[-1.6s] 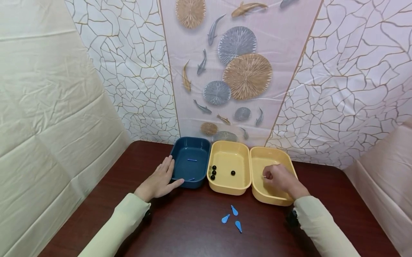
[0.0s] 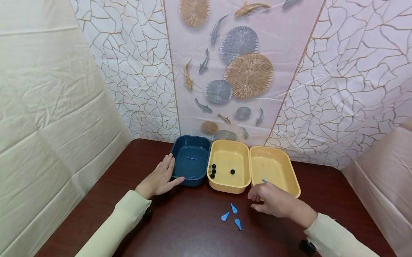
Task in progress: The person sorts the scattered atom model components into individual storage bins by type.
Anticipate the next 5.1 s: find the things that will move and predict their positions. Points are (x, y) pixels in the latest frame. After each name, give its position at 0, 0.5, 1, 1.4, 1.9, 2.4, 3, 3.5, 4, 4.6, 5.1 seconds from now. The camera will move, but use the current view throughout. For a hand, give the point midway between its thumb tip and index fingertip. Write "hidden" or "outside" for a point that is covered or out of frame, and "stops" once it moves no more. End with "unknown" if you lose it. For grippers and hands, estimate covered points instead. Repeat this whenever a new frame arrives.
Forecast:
blue teardrop-shaped model piece: (238, 224) (238, 224) (237, 222) (236, 221) (245, 211) (263, 194) (273, 181) (269, 176) (268, 178) hidden hidden
right hand: (254, 202) (244, 218) (241, 224) (242, 222) (252, 213) (270, 197) (280, 183) (274, 179) (273, 178) (266, 180) (251, 190)

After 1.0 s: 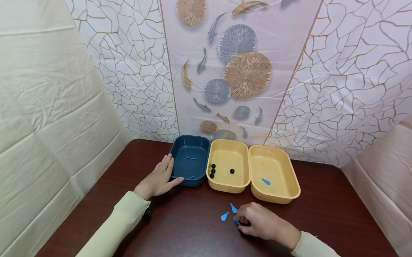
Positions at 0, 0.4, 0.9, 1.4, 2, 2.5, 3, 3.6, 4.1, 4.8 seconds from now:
blue teardrop-shaped model piece: (237, 222) (236, 221) (244, 211) (262, 193) (273, 180) (269, 176) (268, 177) hidden hidden (268, 177)
right hand: (241, 224) (242, 222) (251, 213) (269, 196) (279, 183) (274, 179) (273, 178) (265, 180) (250, 190) (240, 206)

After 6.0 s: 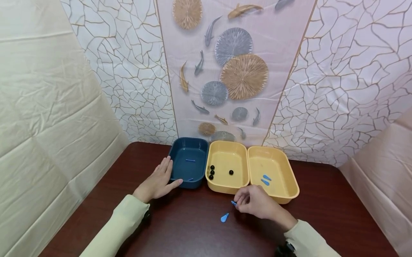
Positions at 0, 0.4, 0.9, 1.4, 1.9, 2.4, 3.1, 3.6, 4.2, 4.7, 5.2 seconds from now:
blue teardrop-shaped model piece: (234, 203) (245, 189) (259, 177) (262, 177) (261, 185) stops
blue teardrop-shaped model piece: (225, 218) (225, 218) (225, 218) (225, 218) (225, 218) (225, 218) (225, 218) (225, 218) (224, 218) (229, 212) (248, 200)
right hand: (240, 205) (252, 192) (264, 179) (267, 179) (264, 183) (261, 179) (241, 194) (232, 209) (232, 216) (237, 211) (255, 201)

